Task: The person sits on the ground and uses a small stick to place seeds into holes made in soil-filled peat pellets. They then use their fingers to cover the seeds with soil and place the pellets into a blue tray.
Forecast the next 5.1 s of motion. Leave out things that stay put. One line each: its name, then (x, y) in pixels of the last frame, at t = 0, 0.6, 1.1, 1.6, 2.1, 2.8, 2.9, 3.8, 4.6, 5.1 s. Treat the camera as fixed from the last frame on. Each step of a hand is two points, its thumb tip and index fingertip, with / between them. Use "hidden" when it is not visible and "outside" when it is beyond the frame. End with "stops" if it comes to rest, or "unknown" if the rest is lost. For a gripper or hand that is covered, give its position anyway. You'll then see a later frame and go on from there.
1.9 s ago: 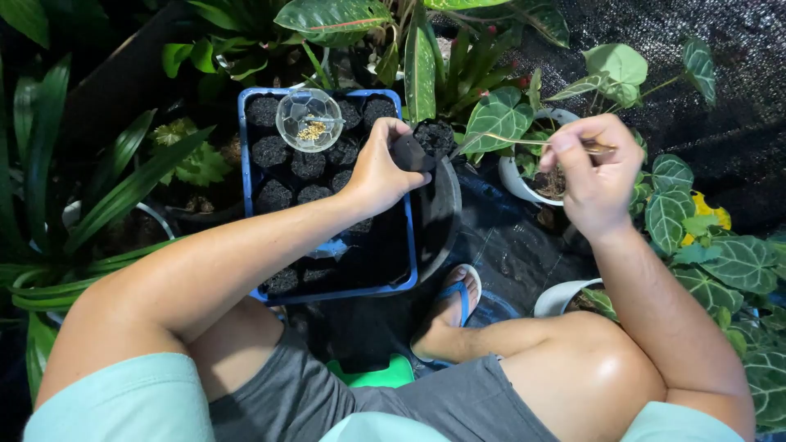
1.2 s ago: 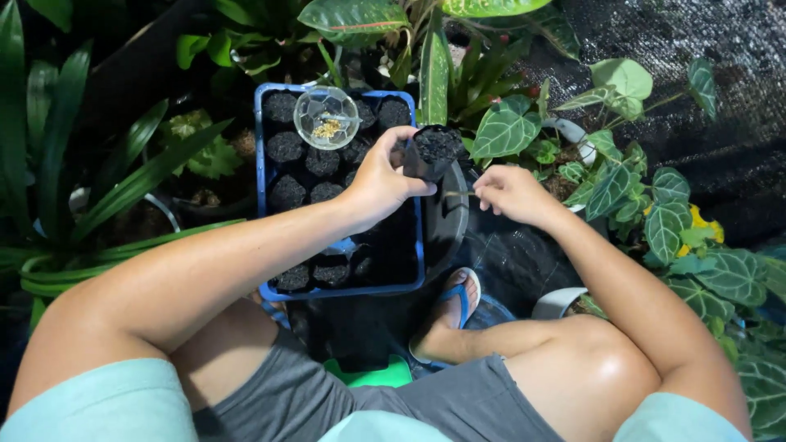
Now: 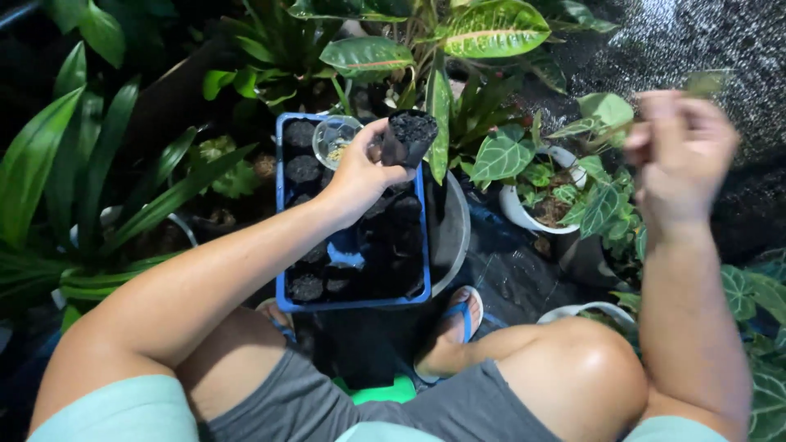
small black soil-filled seedling bag: (408, 139) (400, 140) (375, 132) (410, 114) (399, 118) (397, 112) (398, 113) (396, 118) (393, 120) (390, 122)
long gold metal spoon: (663, 104) hidden hidden (498, 187) (502, 182) (463, 172) (464, 171) (463, 175) (460, 177) (456, 177)
left hand: (406, 178)/(396, 122) (403, 181)/(394, 120) (384, 164)/(365, 120) (432, 153)/(411, 115) (417, 154)/(394, 119) (410, 149)/(390, 103) (415, 148)/(391, 96) (418, 155)/(392, 103) (409, 155)/(380, 97) (408, 155)/(383, 107)
right hand: (653, 98)/(653, 105) outside (556, 171)/(532, 152) (527, 188)/(501, 172) (522, 182)/(494, 165) (508, 179)/(465, 165) (499, 185)/(468, 168) (502, 185)/(466, 171) (497, 190)/(466, 169) (494, 189)/(455, 174)

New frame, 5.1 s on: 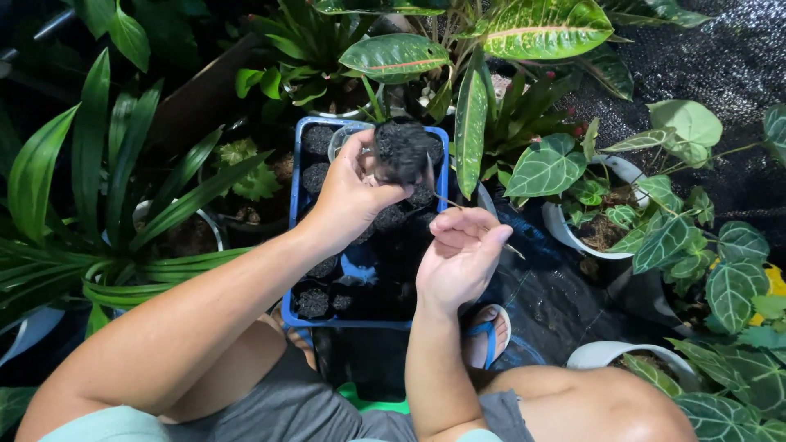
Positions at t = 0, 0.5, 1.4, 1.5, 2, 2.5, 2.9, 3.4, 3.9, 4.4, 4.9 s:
long gold metal spoon: (470, 217) (474, 215) (489, 218) (478, 220) (478, 224) (488, 209) (503, 216) (490, 220) (487, 221) (476, 220) (477, 221)
left hand: (417, 190)/(395, 134) (408, 189)/(405, 139) (392, 179)/(394, 141) (392, 180)/(398, 139) (386, 188)/(402, 134) (394, 186)/(395, 134) (399, 183)/(390, 133) (408, 183)/(398, 123) (403, 178)/(389, 131) (403, 175)/(398, 121) (386, 175)/(401, 112)
right hand: (514, 235)/(470, 213) (519, 234)/(473, 214) (523, 235)/(486, 210) (522, 231)/(469, 216) (524, 236)/(470, 225) (506, 213)/(479, 207) (539, 224)/(504, 202) (528, 236)/(488, 208) (524, 232)/(485, 207) (523, 233)/(471, 219) (526, 235)/(474, 218)

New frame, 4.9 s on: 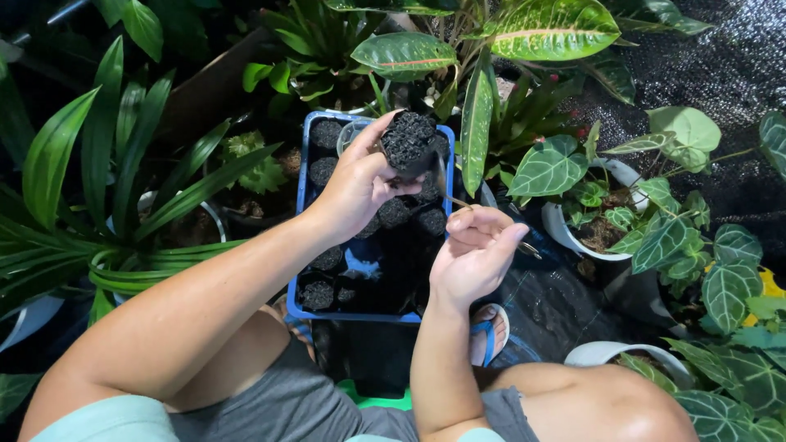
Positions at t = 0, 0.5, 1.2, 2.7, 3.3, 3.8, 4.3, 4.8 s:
small black soil-filled seedling bag: (409, 145) (419, 146) (413, 155) (410, 161) (413, 161) (420, 163) (416, 166) (417, 152)
left hand: (392, 171)/(408, 108) (388, 163)/(409, 130) (384, 149)/(408, 135) (385, 141)/(397, 159) (392, 134)/(406, 164) (394, 147)/(407, 142) (400, 150)/(420, 138) (385, 155)/(398, 141)

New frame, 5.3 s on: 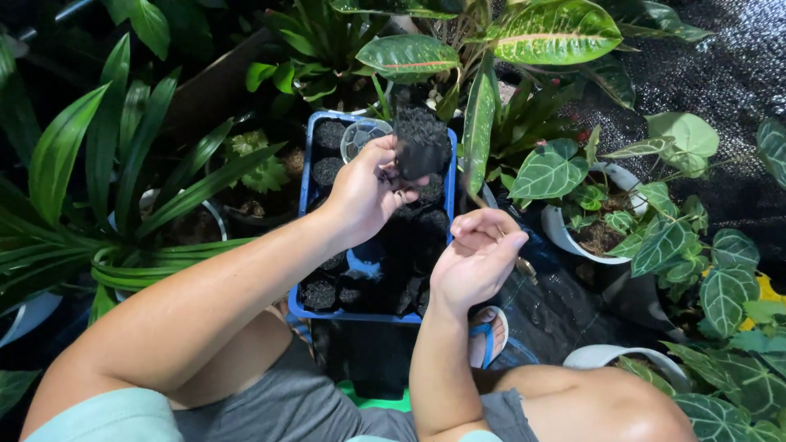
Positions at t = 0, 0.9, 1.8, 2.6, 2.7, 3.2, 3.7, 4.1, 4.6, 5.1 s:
small black soil-filled seedling bag: (420, 142) (419, 151) (422, 153) (507, 176) (515, 181) (487, 196) (423, 154) (380, 176) (394, 192) (423, 166)
long gold metal spoon: (493, 222) (497, 178) (467, 185) (464, 190) (465, 194) (456, 193) (447, 192) (439, 192) (456, 193) (446, 225)
left hand: (390, 150)/(403, 140) (420, 194)/(414, 130) (428, 193)/(410, 134) (424, 231)/(458, 191) (417, 236)/(463, 208) (435, 189)/(429, 154) (340, 176)/(399, 155) (354, 165)/(386, 161) (360, 174)/(382, 182) (355, 181)/(399, 163)
right hand: (527, 237)/(484, 216) (524, 166)/(492, 171) (493, 179)/(502, 165) (463, 186)/(541, 150) (472, 194)/(553, 157) (448, 212)/(525, 165) (387, 185)/(460, 103) (359, 224)/(420, 139) (373, 222)/(411, 166) (383, 189)/(495, 124)

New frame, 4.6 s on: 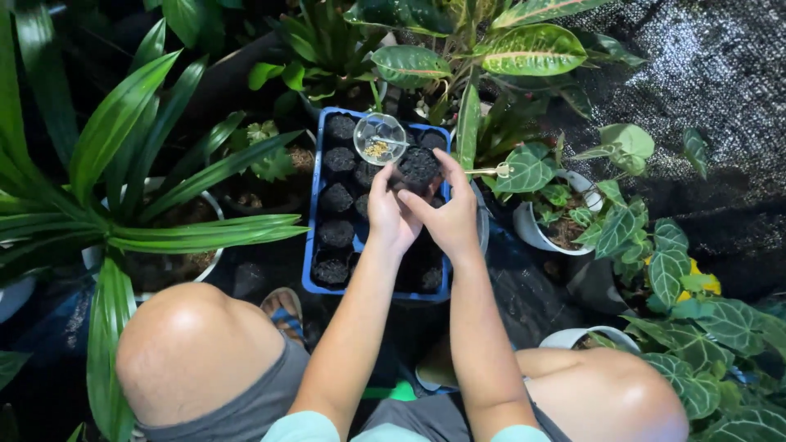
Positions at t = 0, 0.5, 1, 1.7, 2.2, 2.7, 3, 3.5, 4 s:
small black soil-filled seedling bag: (418, 172) (475, 129) (414, 169) (484, 151) (422, 178) (439, 186) (468, 174) (432, 182) (454, 181)
long gold metal spoon: (473, 172) (489, 177) (478, 174) (479, 175) (479, 176) (481, 174) (481, 174) (482, 175) hidden
left hand: (388, 155)/(406, 164) (377, 165)/(413, 154) (375, 167)/(395, 150) (380, 160)/(414, 156) (394, 162)/(416, 161) (405, 161)/(435, 166) (439, 191)/(413, 153) (394, 166)/(424, 161) (392, 170)/(423, 168)
right hand: (398, 198)/(434, 150) (436, 150)/(536, 95) (412, 203)/(481, 142) (442, 166)/(501, 120) (411, 212)/(457, 150) (417, 211)/(464, 147) (438, 194)/(501, 141) (416, 212)/(467, 147) (428, 198)/(493, 141)

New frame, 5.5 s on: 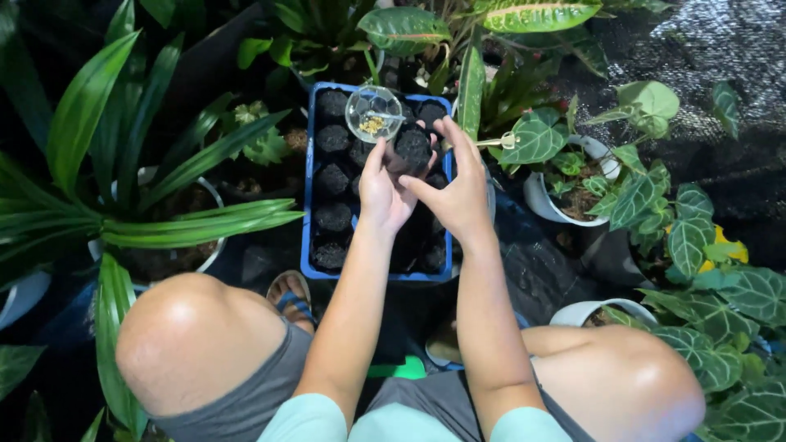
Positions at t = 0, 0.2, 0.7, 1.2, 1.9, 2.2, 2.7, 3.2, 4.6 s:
small black soil-filled seedling bag: (410, 150) (422, 161) (419, 149) (432, 157) (514, 136) (488, 140) (420, 158) (447, 153) (412, 159)
long gold metal spoon: (478, 144) (474, 147) (482, 142) (489, 144) (476, 143) (458, 148) (485, 144) (493, 142) (478, 143)
left hand: (382, 132)/(406, 125) (383, 144)/(415, 135) (387, 127)/(416, 122) (402, 140)/(426, 148) (476, 194)/(493, 170) (437, 161)/(442, 145) (383, 135)/(411, 128) (387, 144)/(421, 138) (383, 136)/(413, 131)
right hand: (402, 183)/(446, 121) (398, 184)/(431, 137) (410, 191)/(457, 123) (427, 189)/(462, 116) (486, 154)/(565, 102) (462, 161)/(532, 106) (402, 187)/(457, 118) (418, 175)/(494, 109) (407, 195)/(452, 130)

